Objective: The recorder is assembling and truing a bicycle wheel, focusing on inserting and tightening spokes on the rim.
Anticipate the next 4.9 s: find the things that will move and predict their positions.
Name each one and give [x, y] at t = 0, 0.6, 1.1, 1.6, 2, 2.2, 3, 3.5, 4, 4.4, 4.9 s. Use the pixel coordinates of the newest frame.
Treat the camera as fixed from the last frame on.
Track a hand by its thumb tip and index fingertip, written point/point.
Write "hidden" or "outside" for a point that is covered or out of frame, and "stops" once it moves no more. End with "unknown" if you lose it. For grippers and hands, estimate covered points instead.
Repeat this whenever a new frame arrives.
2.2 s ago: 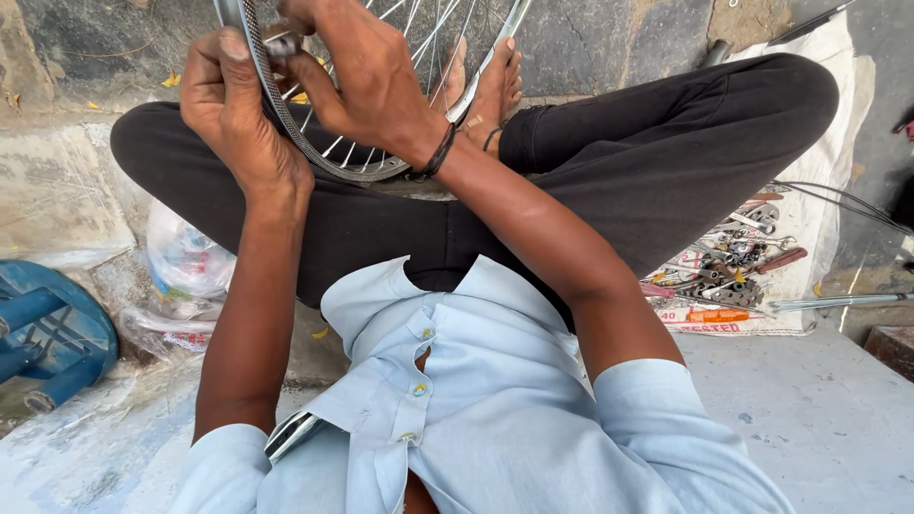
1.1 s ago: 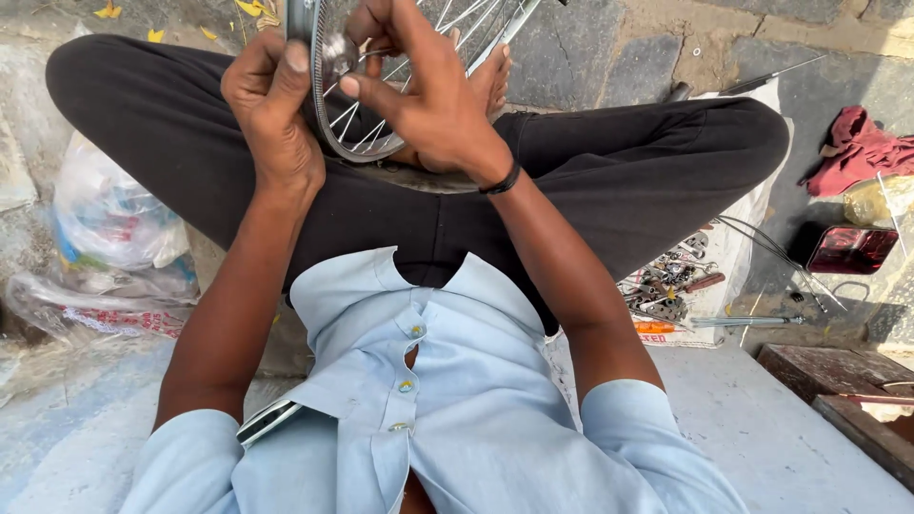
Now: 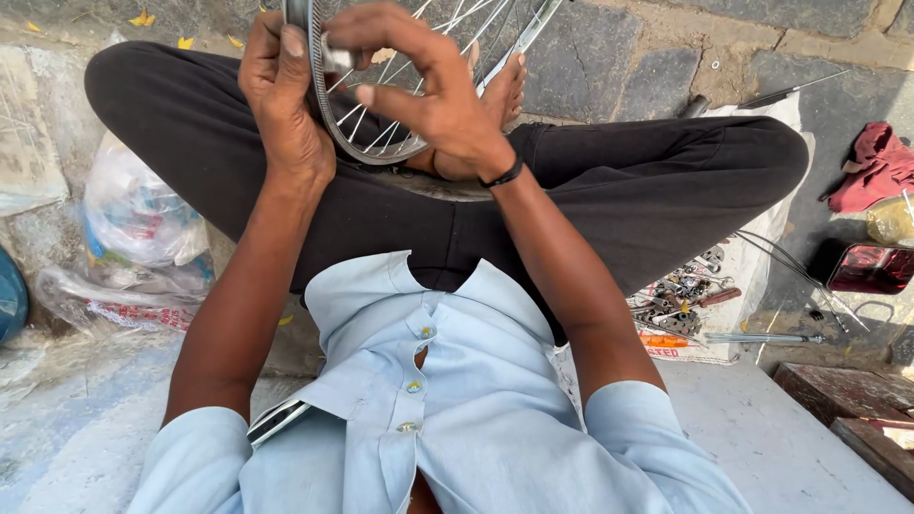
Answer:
spoked bicycle wheel: [428, 36] [432, 37] [432, 41] [441, 29] [441, 25] [435, 27] [448, 30] [437, 30] [447, 28] [433, 31] [435, 31]
round metal spoke wrench: [337, 54] [344, 52] [363, 19] [348, 8] outside outside outside outside outside [348, 16] [355, 48]
left hand: [295, 42]/[315, 35] [304, 47]/[318, 38] outside/[310, 2] outside outside outside outside outside outside outside [318, 32]/[332, 68]
right hand: [348, 74]/[353, 16] [360, 88]/[352, 35] [372, 40]/[378, 21] [352, 6]/[362, 23] [337, 10]/outside outside [341, 17]/outside [339, 38]/outside [352, 1]/outside outside [377, 59]/[360, 25]

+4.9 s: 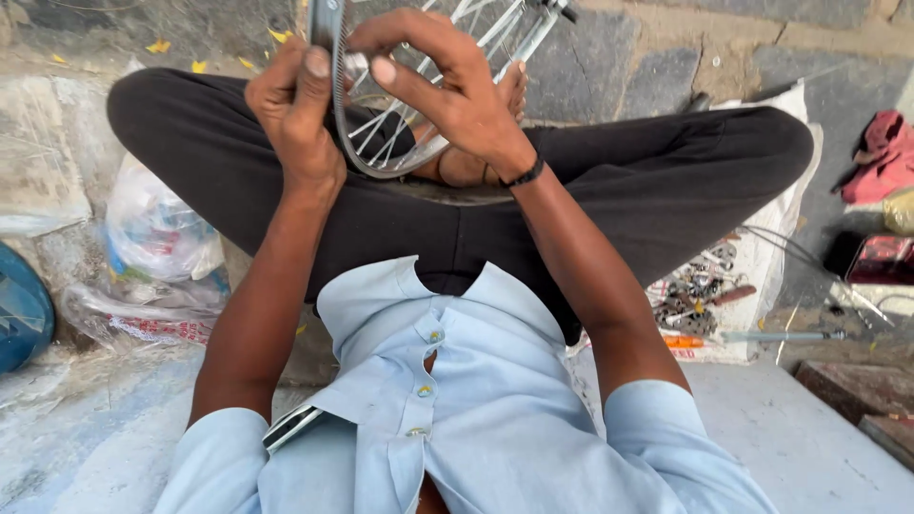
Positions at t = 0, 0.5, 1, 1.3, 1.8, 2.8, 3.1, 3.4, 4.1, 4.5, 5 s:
round metal spoke wrench: [354, 66] [358, 61] [353, 59] [353, 53] [350, 53] [343, 30] [344, 48] [346, 43] [362, 55] [367, 50] [411, 35]
left hand: [319, 52]/[335, 86] [305, 52]/[321, 53] [304, 53]/[326, 50] [306, 50]/[330, 42] [301, 48]/[324, 48] [301, 43]/[315, 62] [300, 43]/[322, 40] [304, 43]/[324, 34] [327, 57]/[325, 24] [327, 54]/[331, 44] outside/[346, 26]
right hand: [375, 75]/[359, 44] [352, 81]/[348, 6] [377, 57]/[361, 7] [374, 48]/[365, 12] [367, 84]/[368, 59] [364, 57]/[351, 16] [359, 58]/[361, 11] [354, 64]/[360, 25] [366, 72]/[380, 49] [373, 59]/[383, 13] [400, 69]/[415, 30]

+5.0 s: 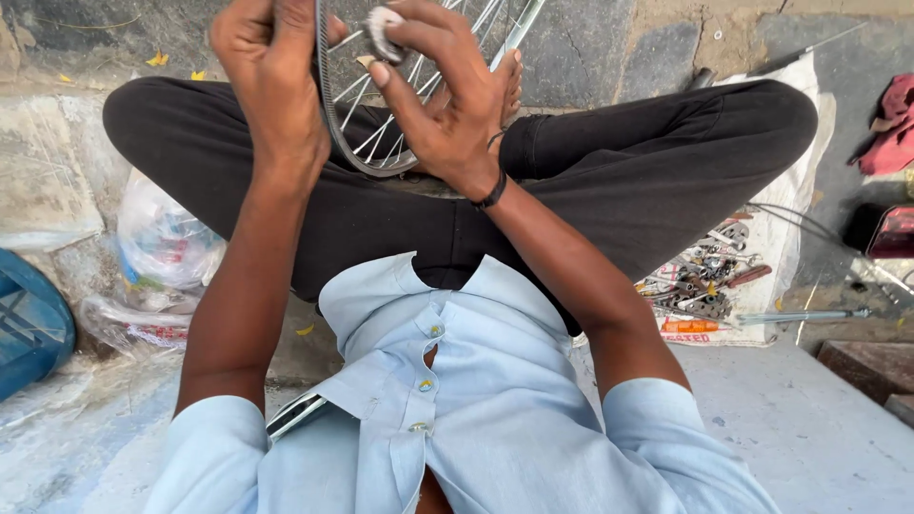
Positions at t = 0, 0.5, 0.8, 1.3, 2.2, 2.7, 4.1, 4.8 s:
round metal spoke wrench: [384, 33] [351, 78] [341, 80] [325, 65] [350, 60] outside [310, 10] [332, 38]
left hand: outside/[318, 28] [317, 74]/[324, 78] [294, 72]/[310, 68] [286, 70]/[303, 69] [273, 41]/[284, 40] [257, 13]/[272, 27] [260, 6]/[275, 16] [287, 48]/[319, 84]
right hand: [376, 69]/[388, 28] [366, 100]/[363, 80] [359, 108]/[361, 81] [343, 125]/[320, 49] [332, 75]/[342, 53] [308, 38]/[303, 1] [306, 32]/[303, 0] [338, 63]/[328, 26]

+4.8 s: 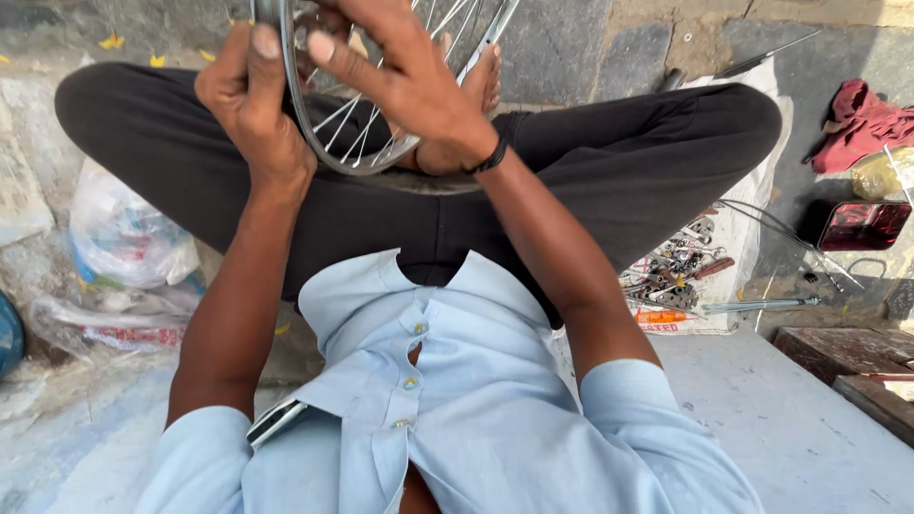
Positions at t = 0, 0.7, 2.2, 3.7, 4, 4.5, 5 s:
round metal spoke wrench: [311, 29] [312, 41] [300, 14] [323, 33] [397, 4] [339, 52] [304, 54]
left hand: [263, 38]/[297, 76] [262, 23]/[279, 15] [253, 28]/[273, 53] [277, 13]/[271, 5] outside/[300, 48] [306, 63]/[317, 86] [262, 48]/[274, 47]
right hand: [317, 55]/[306, 16] [328, 48]/outside [328, 48]/outside [324, 55]/[316, 19] [386, 38]/outside [340, 82]/[341, 19] [319, 110]/[291, 23]

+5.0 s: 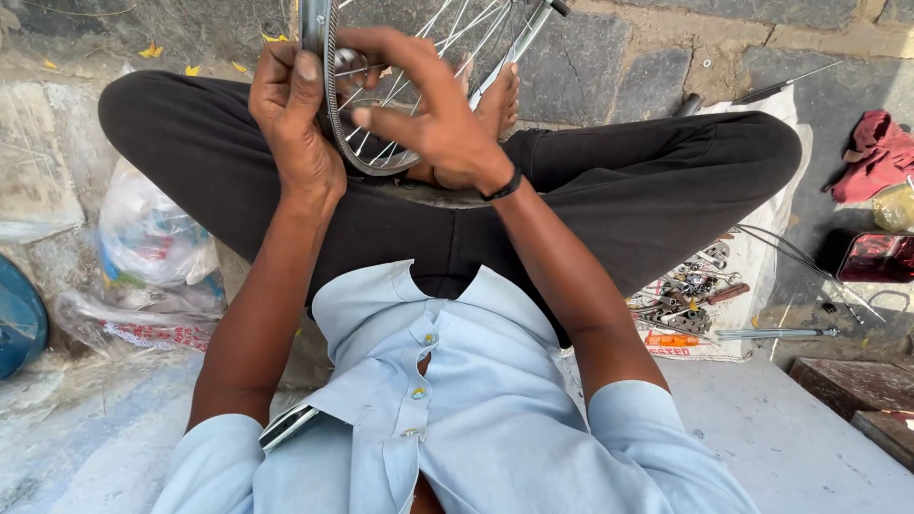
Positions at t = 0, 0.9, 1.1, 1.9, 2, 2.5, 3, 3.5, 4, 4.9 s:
round metal spoke wrench: [348, 69] [347, 68] [356, 68] [370, 12] [363, 12] [334, 10] [331, 16] [335, 11] outside [337, 58]
left hand: [309, 61]/[319, 60] [307, 53]/[319, 62] [312, 57]/[324, 68] [297, 4]/[318, 31] [298, 3]/[314, 30] outside/[306, 14] outside/[292, 7] [289, 9]/[305, 20] outside [291, 42]/[312, 56]
right hand: [356, 121]/[339, 39] [366, 113]/[344, 50] [364, 79]/outside [365, 44]/outside [361, 15]/outside [345, 19]/outside [343, 32]/[346, 9] [330, 32]/outside [355, 22]/outside [345, 76]/[355, 48]

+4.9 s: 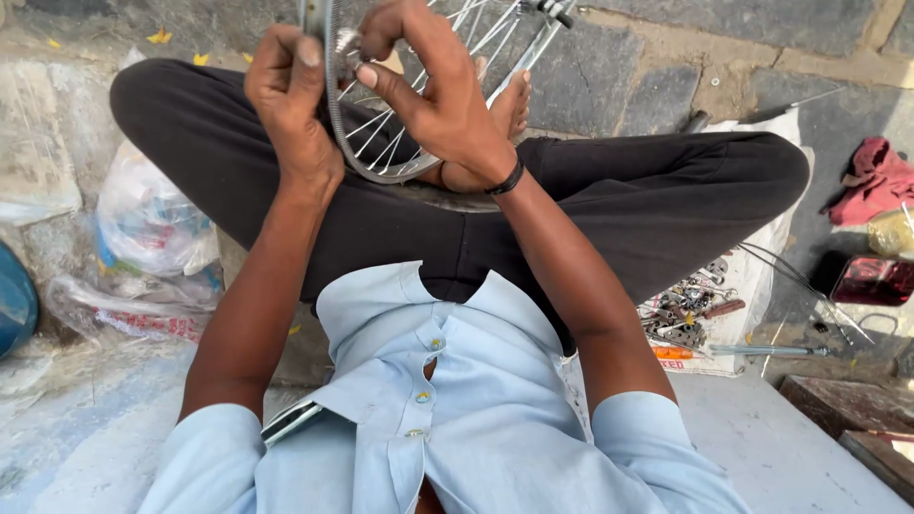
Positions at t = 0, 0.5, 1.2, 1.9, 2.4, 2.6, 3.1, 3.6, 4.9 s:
spoked bicycle wheel: [431, 54] [437, 55] [444, 60] [446, 49] [453, 50] [450, 53] [460, 55] stops
round metal spoke wrench: [350, 57] [348, 47] [364, 50] [380, 20] [371, 45] [366, 37] [383, 49] [376, 44] [387, 35]
left hand: [304, 40]/[324, 55] [307, 39]/[324, 45] [319, 45]/[335, 53] [326, 38]/[349, 69] [330, 44]/[347, 37] [323, 41]/[338, 34] [343, 53]/[350, 41] [348, 32]/[368, 13] [353, 24]/[364, 30]
right hand: [358, 76]/[368, 47] [364, 100]/[348, 35] [377, 80]/[383, 50] [388, 52]/[386, 14] [367, 56]/outside [376, 85]/[383, 62] [378, 62]/[392, 24] [366, 62]/[389, 41] [377, 70]/[390, 34]

